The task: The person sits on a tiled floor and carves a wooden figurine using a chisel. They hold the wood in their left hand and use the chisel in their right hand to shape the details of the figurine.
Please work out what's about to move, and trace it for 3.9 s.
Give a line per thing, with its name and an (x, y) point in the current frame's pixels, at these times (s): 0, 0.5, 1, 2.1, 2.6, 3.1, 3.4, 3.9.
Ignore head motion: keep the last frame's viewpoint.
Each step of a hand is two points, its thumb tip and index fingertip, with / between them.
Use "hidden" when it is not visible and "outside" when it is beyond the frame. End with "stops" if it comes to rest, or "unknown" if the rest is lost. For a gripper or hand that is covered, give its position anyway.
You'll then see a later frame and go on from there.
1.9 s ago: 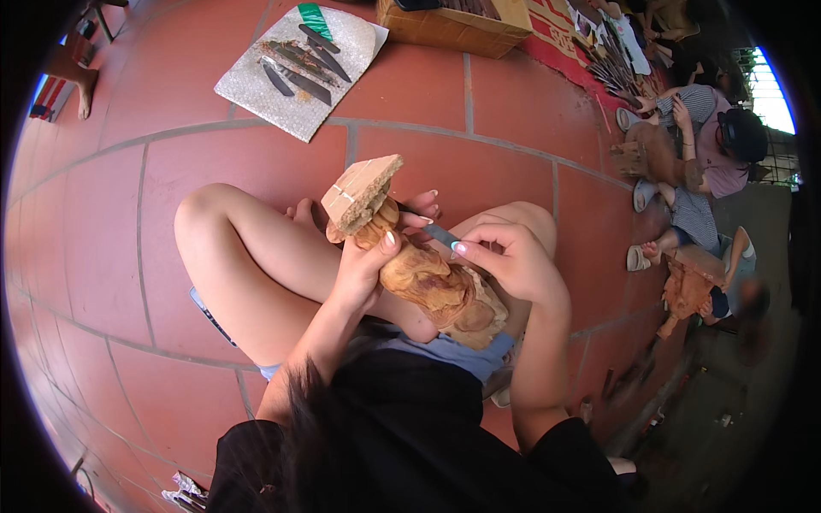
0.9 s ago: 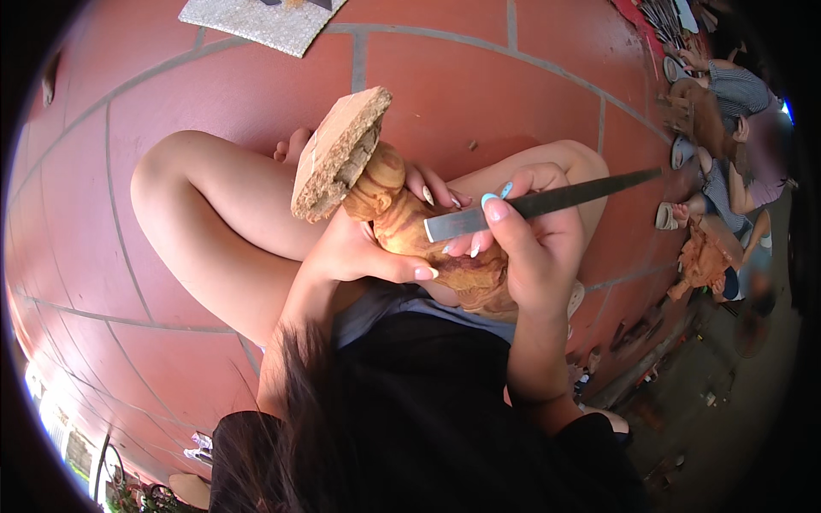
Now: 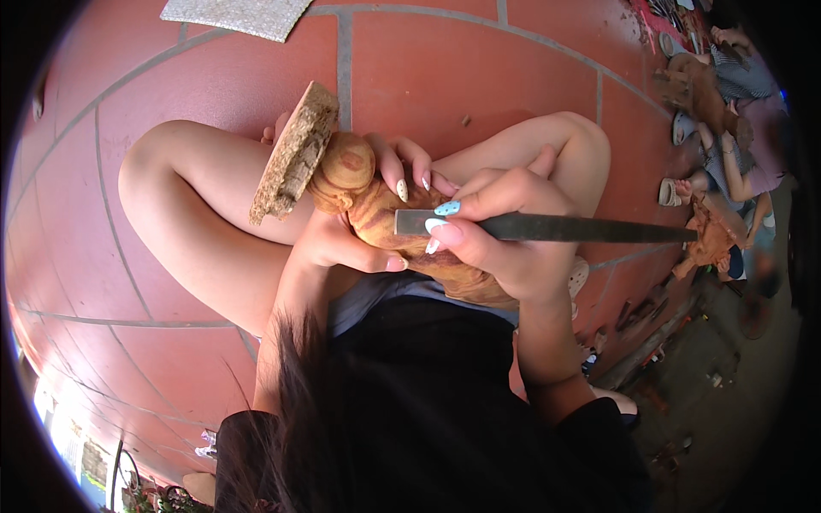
carved wooden figurine: (398, 212) (394, 219) (393, 228) (427, 199) (453, 180) (466, 166) stops
long flat metal chisel: (545, 228) (544, 242) (545, 239) (576, 210) (563, 210) (581, 217) stops
left hand: (400, 267)/(396, 184) (389, 271)/(384, 195) (394, 267)/(396, 186) (420, 169)/(406, 122) (353, 263)/(334, 187) (216, 259)/(189, 242) (218, 257)/(188, 240) (180, 274)/(137, 280)
right hand: (439, 226)/(462, 222) (432, 228)/(457, 238) (446, 224)/(462, 235) (546, 168)/(520, 163) (542, 157)/(515, 150) (555, 154)/(529, 147) stops

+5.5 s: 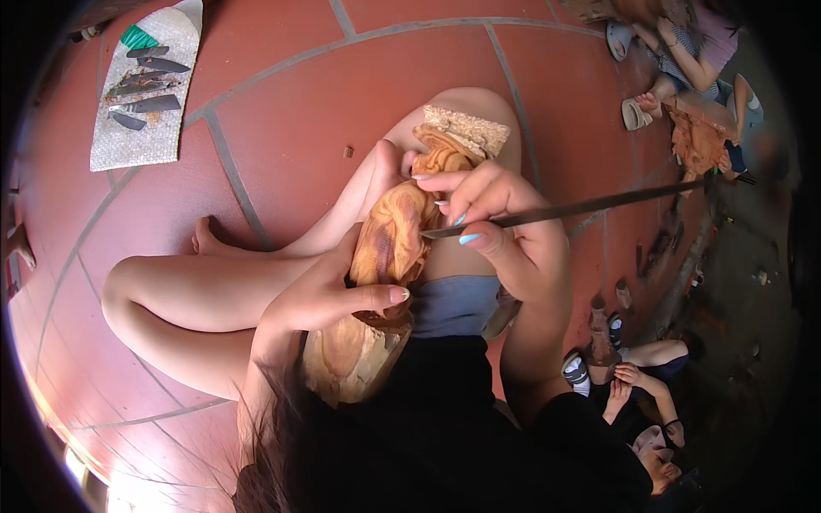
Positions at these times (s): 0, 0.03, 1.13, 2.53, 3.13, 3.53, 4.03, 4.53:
carved wooden figurine: (391, 250) (395, 248) (391, 245) (362, 199) (347, 219) (370, 227) stops
long flat metal chisel: (562, 210) (572, 201) (531, 121) (546, 214) (473, 224) (502, 252) (478, 314) (485, 306)
left hand: (401, 301)/(394, 231) (404, 299)/(394, 231) (397, 295)/(383, 222) (347, 197)/(353, 182) (360, 251)/(340, 195) (408, 282)/(337, 201) (410, 287)/(333, 197) (408, 303)/(339, 196)
right hand: (456, 240)/(468, 231) (458, 234)/(469, 225) (443, 163)/(434, 170) (519, 202)/(453, 191) (402, 229)/(407, 205) (414, 227)/(424, 217) (415, 267)/(419, 260) (417, 278)/(412, 269)

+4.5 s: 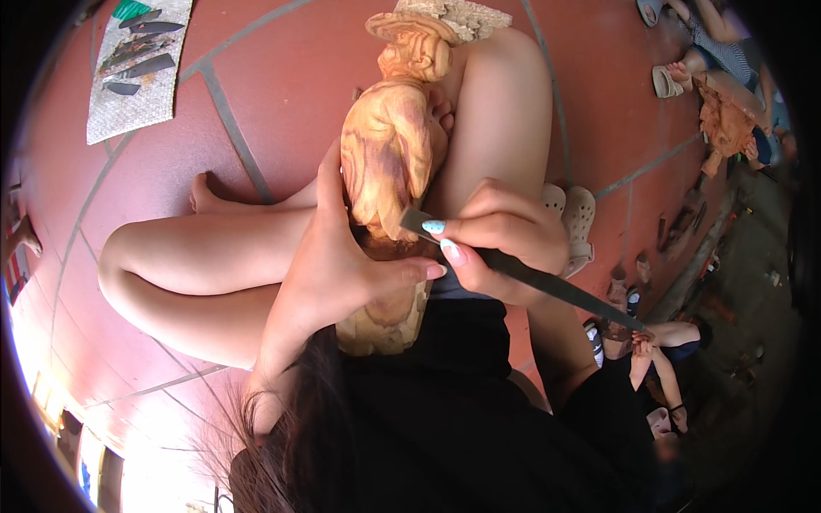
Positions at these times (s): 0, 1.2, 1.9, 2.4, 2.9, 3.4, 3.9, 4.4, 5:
carved wooden figurine: (389, 173) (385, 177) (379, 172) (402, 193) (410, 198) stops
long flat metal chisel: (529, 274) (521, 288) (546, 280) (538, 175) (510, 132) (552, 112) (557, 130) (523, 130) (551, 111)
left hand: (433, 267)/(351, 139) (426, 267)/(353, 146) (419, 250)/(359, 141) (376, 175)/(391, 137) (391, 169)/(422, 134) (396, 170)/(421, 137) (389, 165)/(422, 134) (394, 170)/(416, 136) (395, 169)/(416, 135)
right hand: (446, 237)/(440, 226) (437, 240)/(439, 235) (467, 242)/(457, 233) (502, 192)/(468, 162) (428, 228)/(428, 214) (437, 192)/(446, 178) (443, 200)/(451, 187) (435, 198)/(441, 188) (443, 172)/(450, 167)

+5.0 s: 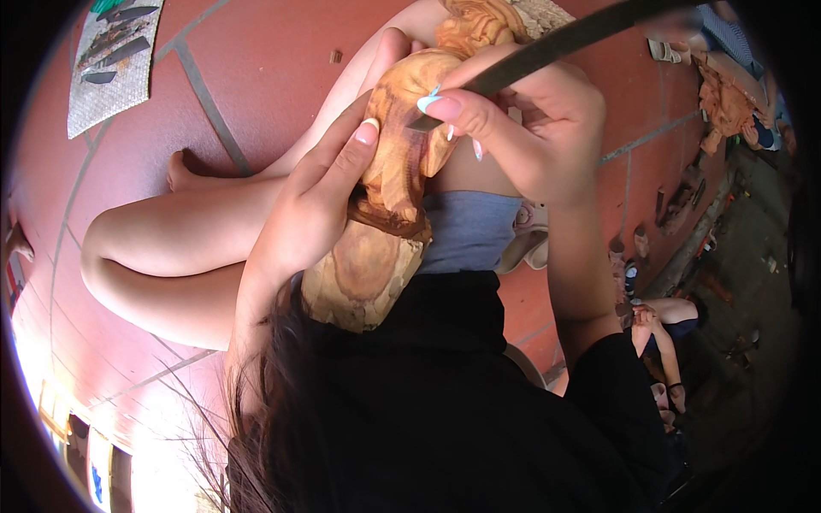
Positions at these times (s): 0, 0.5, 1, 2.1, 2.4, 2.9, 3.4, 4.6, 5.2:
carved wooden figurine: (395, 160) (397, 161) (394, 159) (394, 156) (396, 156) (401, 158) (400, 158) (406, 157) (358, 150)
long flat metal chisel: (545, 51) (529, 54) (487, 61) (485, 85) (487, 88) (515, 63) (498, 40) (513, 23) (571, 142)
left hand: (371, 125)/(396, 92) (374, 127)/(396, 96) (379, 128)/(395, 86) (379, 123)/(399, 81) (380, 124)/(400, 78) (380, 127)/(401, 88) (377, 129)/(397, 90) (386, 132)/(401, 93) (341, 245)/(364, 132)
right hand: (422, 122)/(431, 116) (417, 130)/(423, 127) (407, 149)/(413, 132) (417, 160)/(423, 150) (422, 156)/(425, 149) (434, 126)/(432, 124) (411, 122)/(423, 114) (443, 53)/(444, 46) (463, 171)/(457, 156)

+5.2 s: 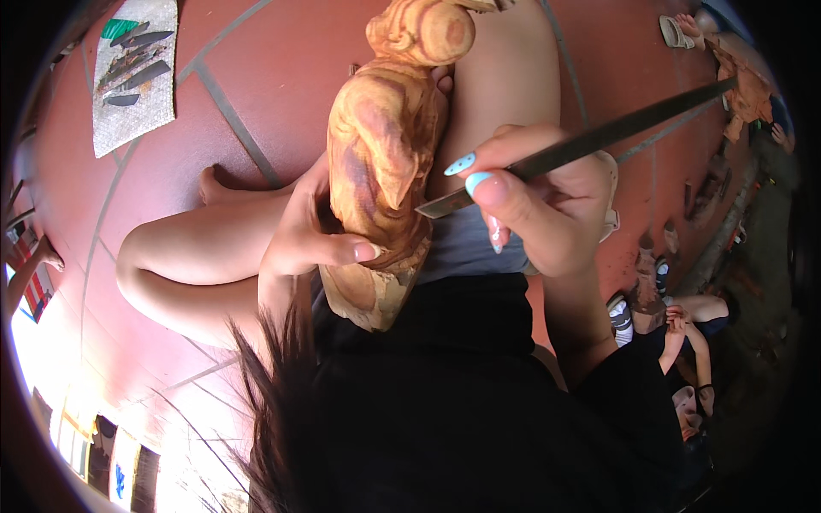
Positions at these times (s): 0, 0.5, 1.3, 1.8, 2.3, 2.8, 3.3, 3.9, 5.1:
carved wooden figurine: (382, 160) (376, 162) (381, 160) (380, 162) (379, 165) (390, 163) (383, 161) (383, 175) (412, 177)
long flat metal chisel: (580, 145) (508, 232) (470, 301) (489, 287) (469, 277) (508, 274) (482, 261) (542, 195) (574, 115)
left hand: (369, 252)/(388, 143) (327, 171)/(367, 136) (333, 144)/(380, 117) unknown
right hand: (477, 180)/(471, 165) (405, 224)/(425, 201) (405, 249)/(418, 256) (418, 242)/(425, 243) (415, 236)/(420, 240) (429, 237)/(438, 244) (416, 227)/(423, 230) (513, 230)/(476, 158) (431, 137)/(440, 136)

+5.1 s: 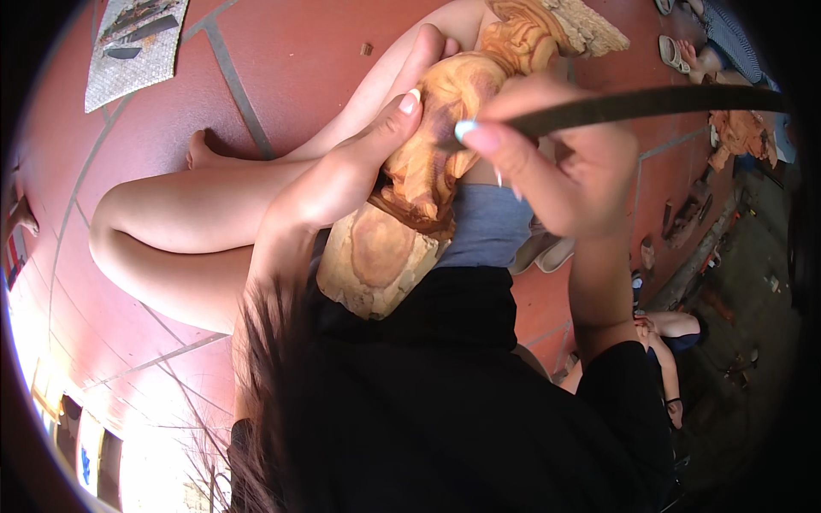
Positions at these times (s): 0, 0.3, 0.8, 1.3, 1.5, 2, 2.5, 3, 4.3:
carved wooden figurine: (423, 156) (424, 153) (424, 153) (432, 154) (435, 152) (443, 148) (440, 150) (443, 155) (377, 146)
long flat metal chisel: (605, 109) (592, 106) (602, 112) (598, 77) (601, 56) (599, 50) (590, 48) (631, 55) (460, 78)
left hand: (407, 99)/(431, 62) (419, 95)/(436, 47) (421, 95)/(435, 40) (426, 91)/(442, 38) unknown
right hand: (469, 109)/(478, 109) (482, 87)/(490, 93) (484, 89)/(489, 94) (471, 106)/(471, 109) (484, 101)/(485, 103) (490, 90)/(492, 96) (490, 94)/(492, 92) (547, 63)/(539, 71) (386, 159)/(388, 149)

